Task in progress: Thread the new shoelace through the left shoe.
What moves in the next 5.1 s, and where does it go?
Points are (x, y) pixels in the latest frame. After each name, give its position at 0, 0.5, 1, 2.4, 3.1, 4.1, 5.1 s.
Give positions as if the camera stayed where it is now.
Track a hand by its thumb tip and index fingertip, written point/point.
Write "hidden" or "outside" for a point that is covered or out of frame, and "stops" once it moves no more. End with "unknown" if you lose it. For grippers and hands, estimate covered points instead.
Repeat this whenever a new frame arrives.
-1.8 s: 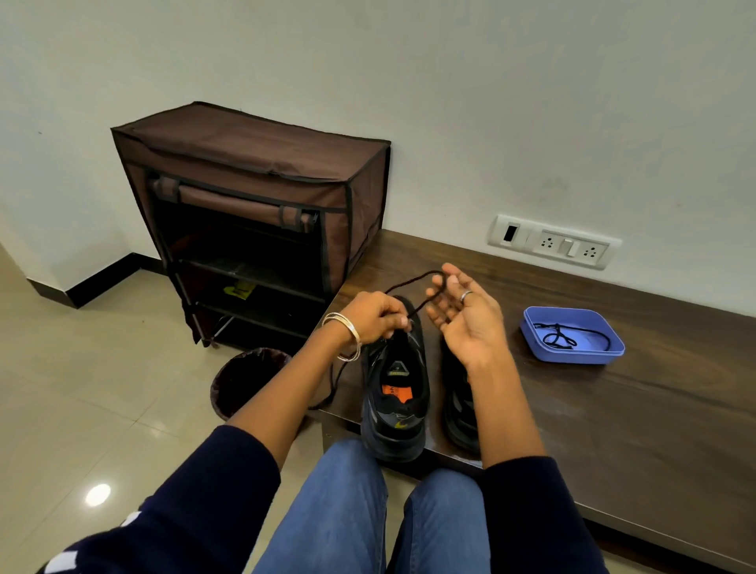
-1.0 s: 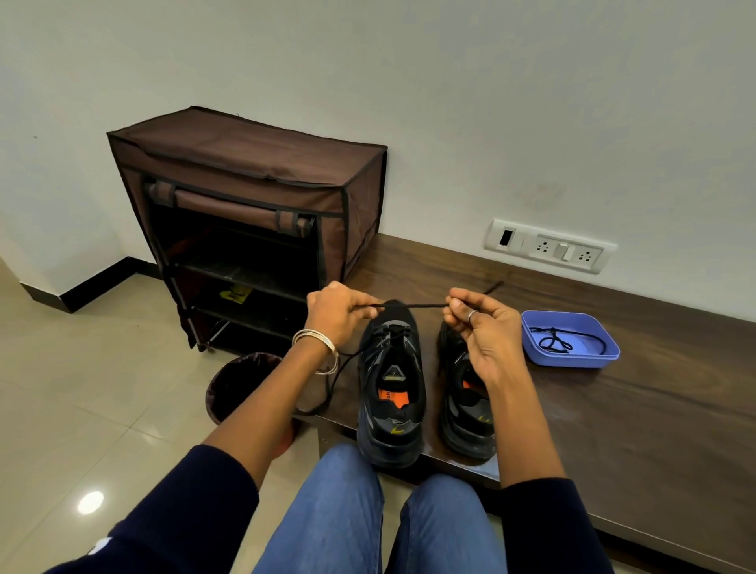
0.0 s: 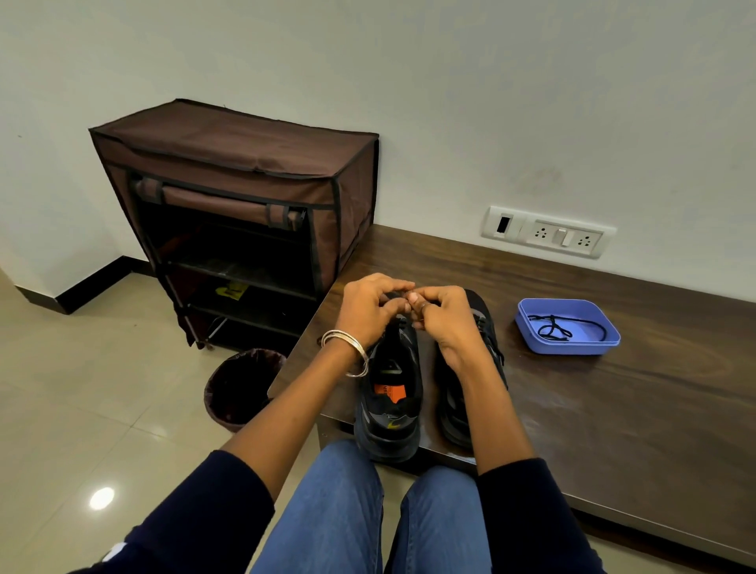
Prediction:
black shoelace: (405, 298) (402, 322) (331, 358) (334, 358) (335, 358) (328, 371) (409, 329)
left hand: (405, 303)/(408, 285) (395, 321)/(394, 323) (397, 335)/(397, 345) (391, 329)/(393, 338) (394, 328)/(394, 335) (379, 356)/(387, 330) (376, 356)/(353, 306)
right hand: (411, 297)/(401, 303) (389, 362)/(406, 336) (412, 347)/(410, 345) (401, 333)/(400, 333) (413, 330)/(410, 333) (418, 326)/(423, 344) (409, 336)/(413, 335)

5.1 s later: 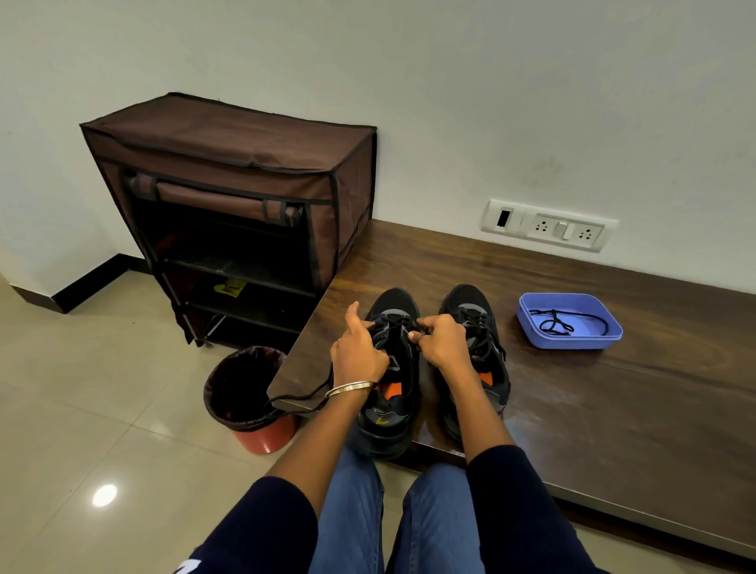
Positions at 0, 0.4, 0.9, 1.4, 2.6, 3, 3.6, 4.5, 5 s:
black shoelace: (410, 325) (428, 309) (424, 315) (409, 318) (384, 330) (382, 331) (379, 328) (348, 313) (372, 332)
left hand: (377, 354)/(353, 302) (376, 354)/(354, 303) (384, 345)/(373, 326) (387, 340)/(379, 324) (377, 335)/(372, 324) (375, 341)/(373, 326) (374, 328)/(374, 331) (320, 297)/(333, 300) (362, 333)/(361, 341)
right hand: (409, 332)/(414, 331) (451, 295)/(451, 309) (444, 326)/(454, 329) (416, 305)/(415, 325) (386, 334)/(382, 340) (387, 339)/(383, 347) (388, 336)/(381, 344) (392, 358)/(440, 325) (399, 355)/(422, 337)

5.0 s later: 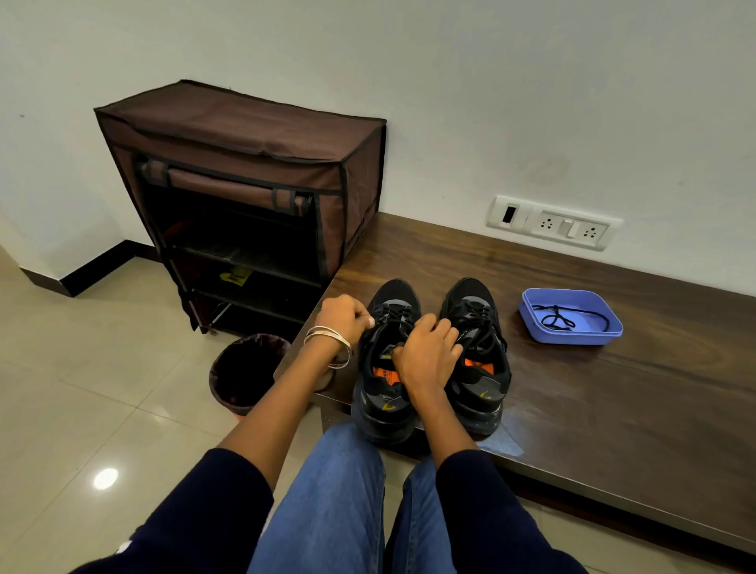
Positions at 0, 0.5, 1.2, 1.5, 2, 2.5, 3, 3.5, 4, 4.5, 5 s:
black shoelace: (378, 321) (356, 290) (366, 309) (363, 302) (355, 327) (358, 306) (389, 284) (387, 280) (405, 299) (406, 308) (409, 325)
left hand: (368, 321)/(367, 328) (301, 233)/(305, 236) (372, 315)/(362, 309) (336, 295)/(327, 293) (338, 335)/(318, 321) (345, 284)/(342, 296) (342, 206)/(378, 240) (339, 248)/(322, 258) (407, 299)/(425, 261) (398, 301)/(396, 305) (396, 324)/(401, 333)
right hand: (403, 344)/(426, 327) (408, 345)/(423, 331) (406, 341)/(423, 338) (408, 342)/(420, 340) (407, 344)/(420, 339) (405, 345)/(421, 339) (402, 265)/(380, 280) (473, 288)/(472, 284) (415, 282)/(404, 280) (404, 321)/(414, 319) (410, 338)/(411, 339)

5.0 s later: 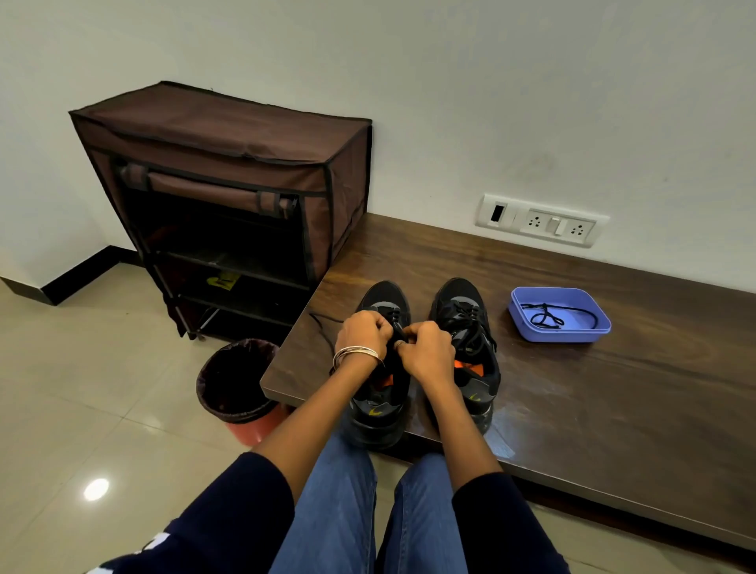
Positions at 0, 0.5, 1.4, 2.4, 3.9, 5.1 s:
black shoelace: (397, 328) (396, 331) (401, 325) (413, 299) (416, 319) (377, 330)
left hand: (383, 327)/(389, 336) (387, 325)/(389, 330) (384, 343)/(380, 320) (390, 353)/(373, 309) (390, 349)/(348, 298) (370, 330)/(367, 325)
right hand: (398, 341)/(399, 342) (394, 344)/(392, 339) (416, 321)/(409, 336) (443, 273)/(434, 277) (414, 305)/(413, 320) (385, 332)/(380, 329)

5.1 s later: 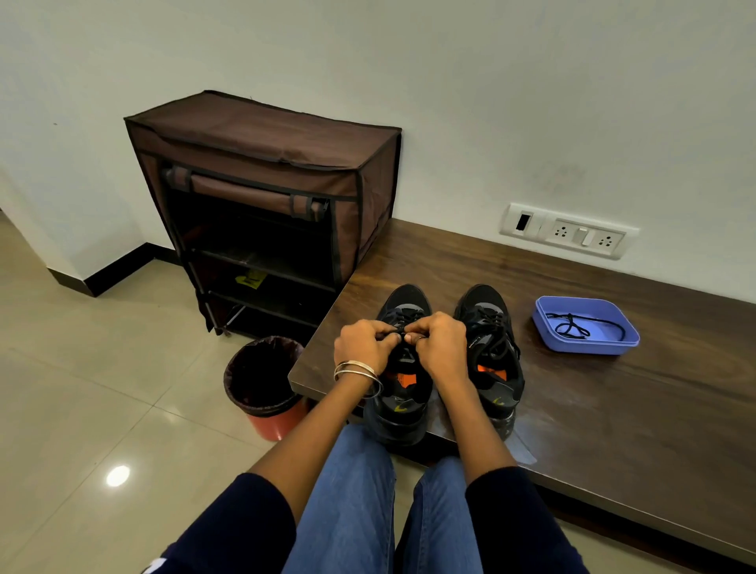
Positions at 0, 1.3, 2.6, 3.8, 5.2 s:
right hand: (411, 334)/(406, 330) (400, 336)/(401, 339) (405, 331)/(406, 331) (402, 330)/(414, 327) (408, 345)/(451, 345)

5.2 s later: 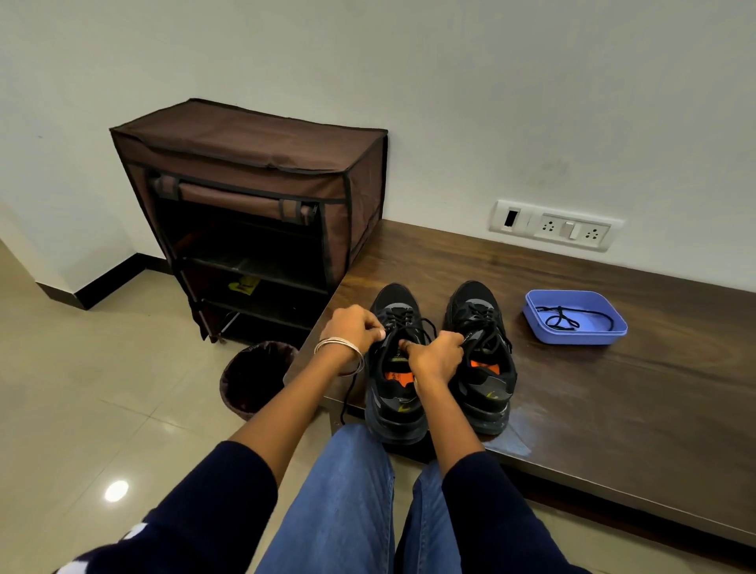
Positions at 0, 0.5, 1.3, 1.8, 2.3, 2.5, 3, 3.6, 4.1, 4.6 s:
black shoelace: (392, 327) (353, 322) (371, 340) (384, 334) (375, 307) (384, 286) (388, 272) (385, 309) (415, 328) (418, 331)
left hand: (380, 332)/(382, 335) (334, 260)/(334, 257) (362, 335)/(361, 352) (378, 338)/(378, 335) (374, 281)/(373, 285) (362, 225)/(387, 243) (296, 247)/(337, 268) (390, 283)/(393, 273) (404, 327)/(405, 333) (410, 332)/(405, 337)
right hand: (401, 343)/(444, 341) (404, 341)/(420, 351) (416, 347)/(409, 340) (417, 349)/(417, 343) (413, 337)/(418, 331) (389, 279)/(378, 292) (468, 275)/(457, 273) (399, 278)/(395, 277) (401, 348)/(411, 333) (418, 338)/(417, 331)

